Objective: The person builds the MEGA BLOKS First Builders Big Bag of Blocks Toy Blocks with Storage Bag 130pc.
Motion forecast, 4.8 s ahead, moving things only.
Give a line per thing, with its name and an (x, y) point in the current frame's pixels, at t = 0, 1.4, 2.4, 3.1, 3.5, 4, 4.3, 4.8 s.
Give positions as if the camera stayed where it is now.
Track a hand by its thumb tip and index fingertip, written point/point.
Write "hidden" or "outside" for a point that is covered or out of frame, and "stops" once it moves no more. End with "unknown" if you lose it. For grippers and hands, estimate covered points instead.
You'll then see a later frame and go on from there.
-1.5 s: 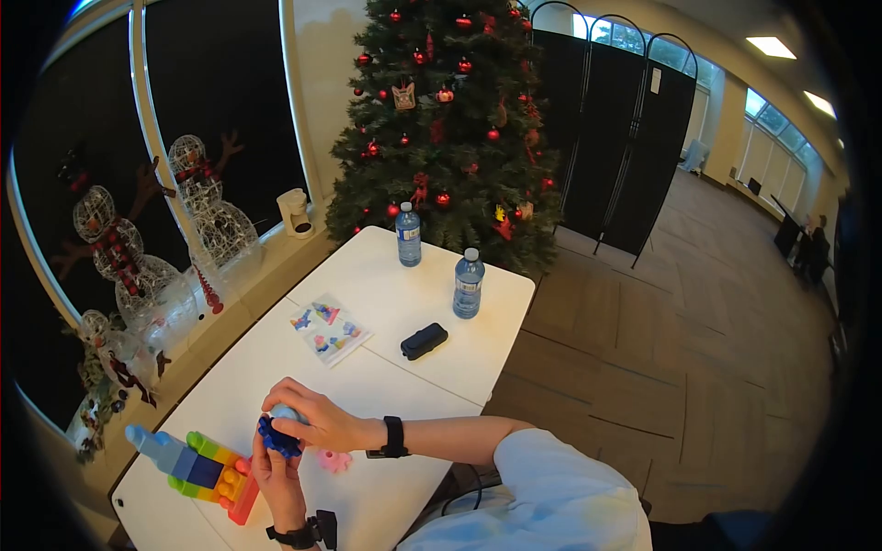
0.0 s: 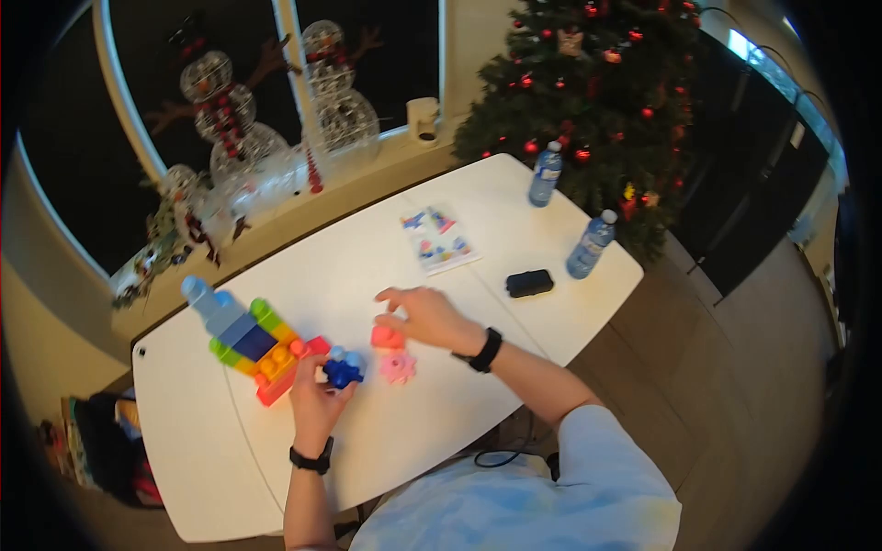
dark blue gear with light blue block: (342, 368) (344, 378) (344, 378) (329, 386) (259, 376) stops
pink gear piece: (397, 366) (343, 349) (339, 350) (367, 336) (371, 339) (370, 337) (376, 336) (326, 347)
small coral red block: (387, 336) (391, 331) (355, 341) (382, 329) (386, 330) (385, 330) (386, 328) (322, 331)
left hand: (352, 381)/(327, 356) (327, 346)/(333, 332) (341, 359)/(330, 330) (342, 396)/(317, 354) (273, 382)/(236, 360) (276, 378)/(245, 355) (279, 384)/(249, 358) (282, 387)/(248, 362)
right hand: (379, 320)/(382, 298) (388, 342)/(390, 310) (359, 361)/(346, 323) (384, 343)/(365, 318) (379, 350)/(365, 314) (378, 348)/(369, 315) (378, 346)/(370, 312) (333, 346)/(321, 314)

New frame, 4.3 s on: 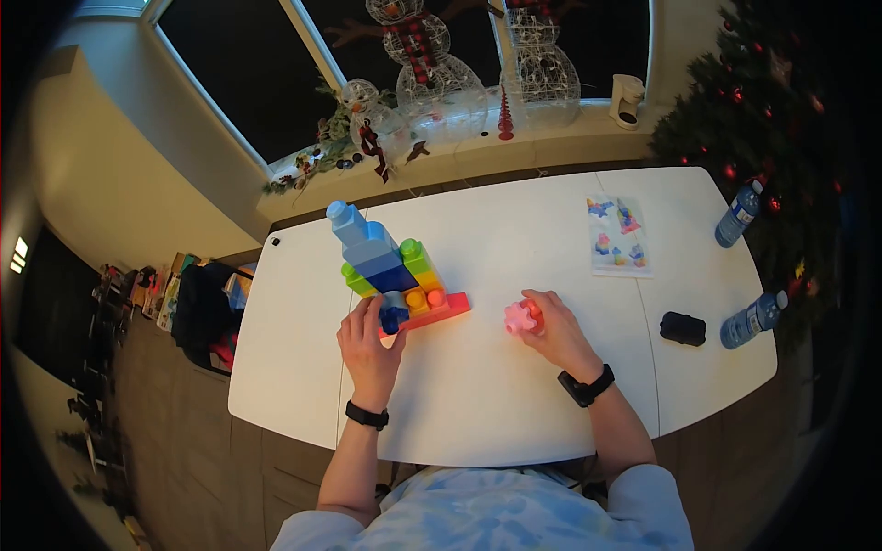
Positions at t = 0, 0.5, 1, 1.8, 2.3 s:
pink gear piece: (518, 320) (464, 315) (419, 309) stops
small coral red block: (532, 315) (467, 298) (410, 294) stops
left hand: (400, 327)/(380, 294) (401, 332)/(377, 298) (399, 332)/(375, 298) (395, 330)/(378, 298) (396, 334)/(385, 315)
right hand: (516, 331)/(523, 292) (472, 317)/(473, 280) (433, 302)/(415, 279) (421, 296)/(417, 281) (411, 291)/(412, 288)

